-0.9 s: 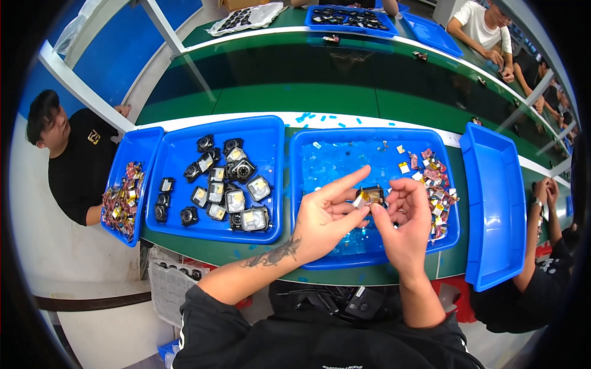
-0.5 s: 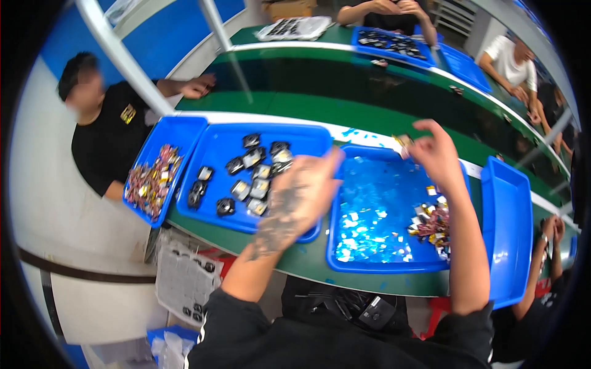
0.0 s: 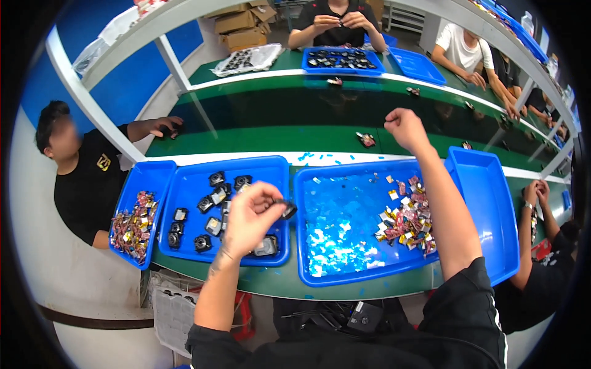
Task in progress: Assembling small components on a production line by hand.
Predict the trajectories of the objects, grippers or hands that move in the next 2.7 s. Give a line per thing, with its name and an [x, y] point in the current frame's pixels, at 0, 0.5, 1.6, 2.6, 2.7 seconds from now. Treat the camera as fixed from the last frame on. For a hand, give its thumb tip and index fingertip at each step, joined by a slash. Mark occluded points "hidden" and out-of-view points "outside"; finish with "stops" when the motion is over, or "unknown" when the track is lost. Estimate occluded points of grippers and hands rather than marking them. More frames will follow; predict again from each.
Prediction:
black camera housing: [286, 209] [318, 180] [343, 206] [344, 203] [346, 201]
small silver battery with wires: [393, 195] [401, 183] [374, 220] [373, 229] [372, 229]
left hand: [281, 205]/[279, 197] [330, 188]/[333, 164] [366, 225]/[363, 219] [356, 217]/[359, 194] [353, 214]/[354, 188]
right hand: [387, 127]/[389, 123] [402, 183]/[411, 180] [373, 210]/[379, 210] [376, 221]/[377, 212] [373, 223]/[375, 214]

